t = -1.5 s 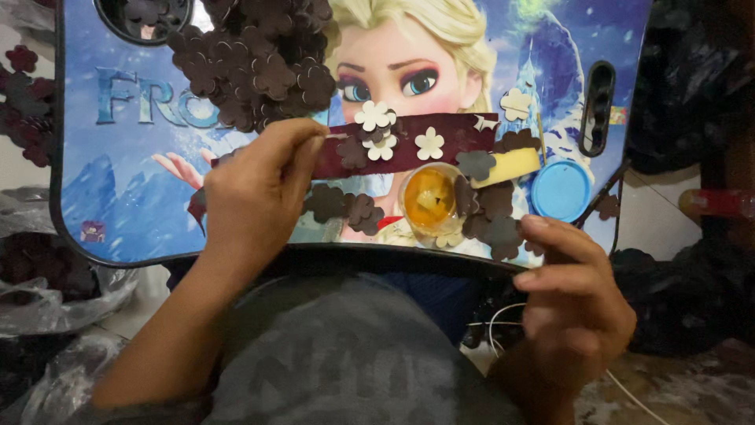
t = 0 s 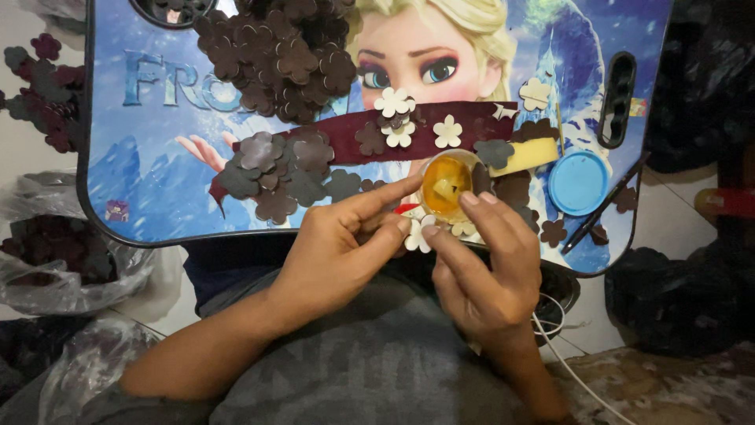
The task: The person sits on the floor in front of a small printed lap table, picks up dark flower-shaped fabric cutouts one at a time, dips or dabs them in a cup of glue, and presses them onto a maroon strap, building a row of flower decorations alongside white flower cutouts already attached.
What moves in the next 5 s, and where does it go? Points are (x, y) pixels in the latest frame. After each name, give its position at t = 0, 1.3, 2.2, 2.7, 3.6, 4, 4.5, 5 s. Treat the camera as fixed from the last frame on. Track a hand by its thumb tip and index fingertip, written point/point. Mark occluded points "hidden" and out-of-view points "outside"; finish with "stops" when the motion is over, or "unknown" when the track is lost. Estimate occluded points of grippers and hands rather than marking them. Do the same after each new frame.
brown flower cutout with white back: (419, 233) (421, 252) (409, 249) (409, 250) (435, 254) (427, 251) (410, 240) (406, 241)
dark brown flower cutout: (342, 185) (342, 185) (342, 185) (355, 198) (376, 218) (391, 233) (394, 235) (396, 238)
left hand: (406, 225)/(421, 176) (406, 236)/(428, 201) (315, 204)/(303, 196) (349, 203)/(349, 187) (348, 204)/(368, 193) (380, 229)/(398, 200) (371, 220)/(399, 195) (373, 222)/(400, 195)
right hand: (448, 244)/(432, 225) (442, 258)/(451, 248) (431, 258)/(454, 230) (429, 258)/(453, 226) (454, 263)/(494, 203) (448, 258)/(480, 193) (433, 249)/(464, 184) (429, 247)/(465, 182)

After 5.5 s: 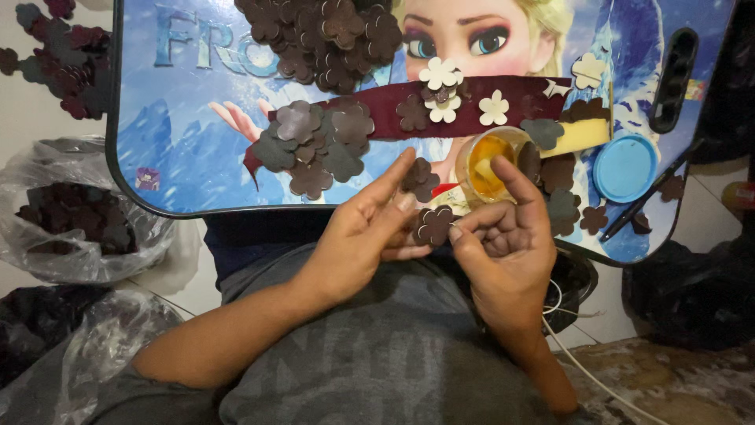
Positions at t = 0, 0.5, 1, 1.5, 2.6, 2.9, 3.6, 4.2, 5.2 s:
brown flower cutout with white back: (435, 226) (434, 224) (429, 221) (433, 225) (439, 229) (437, 227) (433, 237) (532, 261) (582, 224)
dark brown flower cutout: (431, 223) (431, 221) (428, 218) (432, 221) (438, 225) (436, 224) (429, 233) (423, 217) (442, 191)
left hand: (409, 205)/(410, 155) (424, 228)/(403, 150) (419, 223)/(397, 145) (424, 226)/(395, 145) (427, 235)/(402, 148) (424, 235)/(398, 145) (416, 221)/(405, 151) (406, 208)/(392, 138) (291, 163)/(284, 147)
right hand: (457, 231)/(501, 164) (451, 233)/(502, 161) (480, 227)/(532, 164) (455, 236)/(495, 166) (457, 237)/(504, 168) (445, 238)/(520, 183) (453, 242)/(497, 223) (568, 253)/(606, 259) (602, 243)/(721, 238)

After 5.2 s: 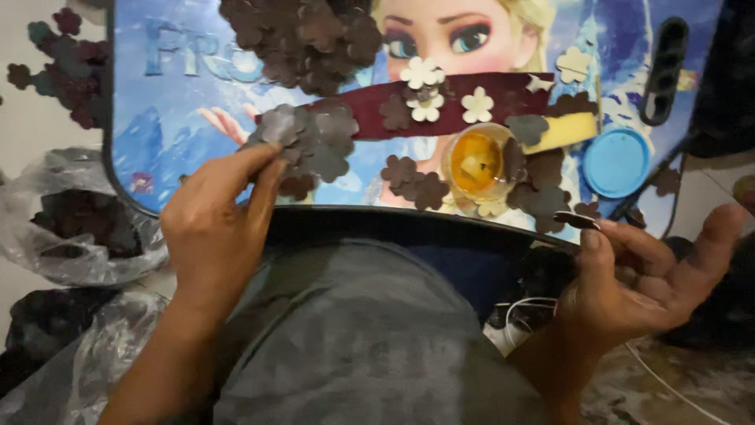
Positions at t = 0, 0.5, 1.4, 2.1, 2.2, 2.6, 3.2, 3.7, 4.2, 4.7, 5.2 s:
brown flower cutout with white back: (578, 221) (542, 208) (491, 218) (391, 228) (370, 209) (330, 216) (344, 192) (393, 232) (359, 213) (353, 218) (363, 189)
dark brown flower cutout: hidden hidden hidden hidden hidden (348, 114) (284, 105) (329, 177) (336, 178) (330, 184) (312, 155)
left hand: (280, 165)/(272, 149) (307, 199)/(284, 175) (354, 128)/(352, 107) (342, 132)/(341, 122) (338, 129)/(337, 122) (346, 129)/(346, 116) (266, 115)/(271, 107) (344, 181)/(338, 158) (342, 204)/(318, 121) (330, 205)/(315, 132) (296, 161)/(269, 90)
right hand: (599, 240)/(720, 231) (556, 227)/(676, 201) (508, 229)/(613, 196) (417, 228)/(461, 162) (395, 213)/(429, 141) (355, 212)/(363, 122) (363, 189)/(389, 82) (414, 228)/(468, 119) (380, 205)/(395, 97) (368, 211)/(377, 97) (383, 183)/(447, 67)

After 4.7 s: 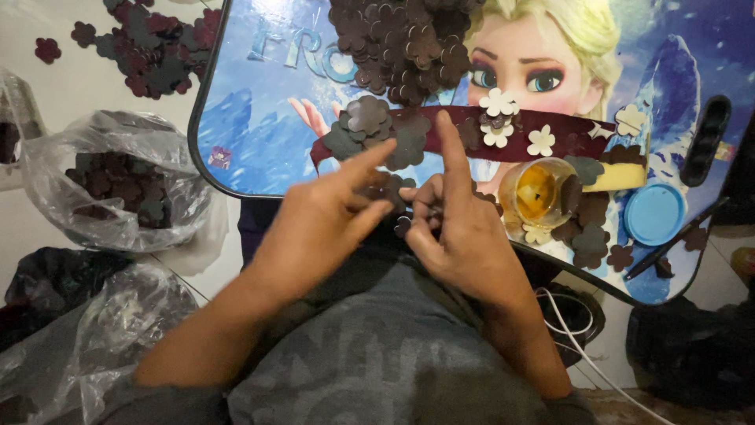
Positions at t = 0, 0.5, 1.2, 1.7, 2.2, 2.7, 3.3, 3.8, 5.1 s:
brown flower cutout with white back: (403, 224) (419, 199) (456, 232) (455, 225) (450, 225) (445, 223) (439, 224) (443, 219) (450, 222)
dark brown flower cutout: (387, 189) (378, 159) (444, 222) (445, 222) (444, 222) (442, 221) (437, 221) (442, 216) (449, 219)
left hand: (382, 209)/(383, 139) (365, 162)/(350, 92) (423, 203)/(442, 169) (419, 203)/(441, 173) (416, 201)/(439, 170) (423, 214)/(422, 159) (412, 209)/(414, 165) (435, 225)/(382, 133) (437, 221)/(401, 134)
right hand: (416, 220)/(452, 117) (439, 197)/(523, 102) (483, 230)/(568, 155) (477, 227)/(570, 158) (468, 222)/(569, 155) (463, 218)/(563, 154) (460, 227)/(569, 163) (480, 222)/(578, 166) (462, 228)/(542, 163)

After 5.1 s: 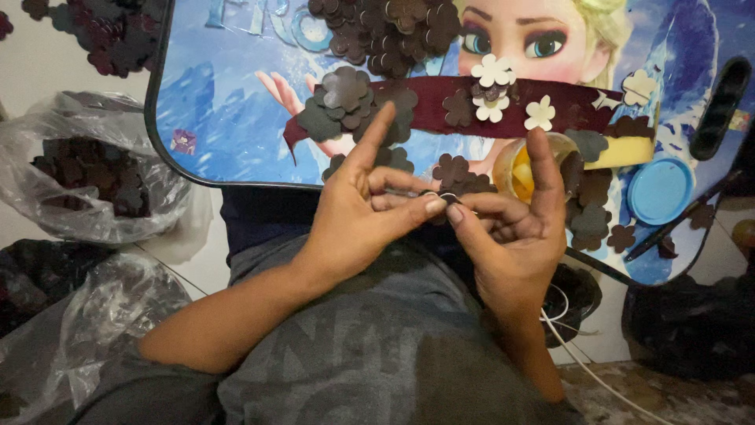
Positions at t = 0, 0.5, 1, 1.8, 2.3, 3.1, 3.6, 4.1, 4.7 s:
brown flower cutout with white back: (441, 204) (441, 205) (440, 203) (443, 209) (446, 221) (457, 215) (447, 207) (448, 211) (443, 214)
dark brown flower cutout: (440, 202) (440, 202) (439, 201) (442, 207) (445, 219) (456, 212) (447, 205) (449, 208) (442, 212)
left hand: (427, 205)/(387, 109) (424, 203)/(379, 112) (426, 197)/(385, 117) (427, 215)/(399, 119) (440, 232)/(408, 115) (442, 220)/(393, 104) (433, 204)/(398, 112) (435, 209)/(405, 115) (428, 216)/(412, 127)
right hand: (455, 210)/(540, 138) (457, 210)/(541, 140) (457, 205)/(540, 136) (492, 203)/(548, 138) (465, 220)/(537, 138) (471, 221)/(546, 143) (492, 209)/(548, 147) (459, 224)/(516, 147) (462, 216)/(518, 140)

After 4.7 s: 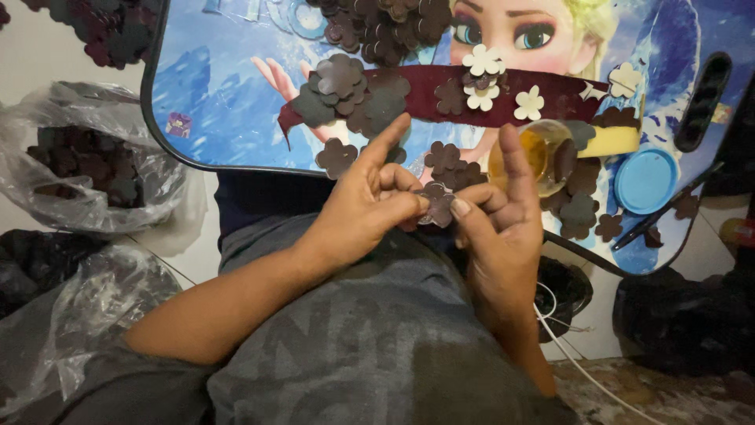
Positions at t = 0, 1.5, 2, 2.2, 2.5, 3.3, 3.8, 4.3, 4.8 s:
white flower cutout: (483, 60) (483, 60) (483, 60) (486, 60) (485, 61) (448, 208) (448, 219) (449, 218) (445, 236)
left hand: (420, 206)/(406, 119) (413, 120)/(421, 93) (455, 98)/(466, 77) (480, 73)/(490, 41) (480, 63)/(498, 25) (427, 208)/(429, 120) (434, 210)/(430, 120) (433, 205)/(427, 119) (433, 224)/(438, 141)
right hand: (453, 205)/(509, 131) (487, 184)/(524, 164) (475, 213)/(520, 190) (475, 223)/(517, 206) (543, 259)/(541, 243) (480, 237)/(467, 218) (468, 244)/(455, 219) (483, 249)/(469, 229) (462, 241)/(505, 219)

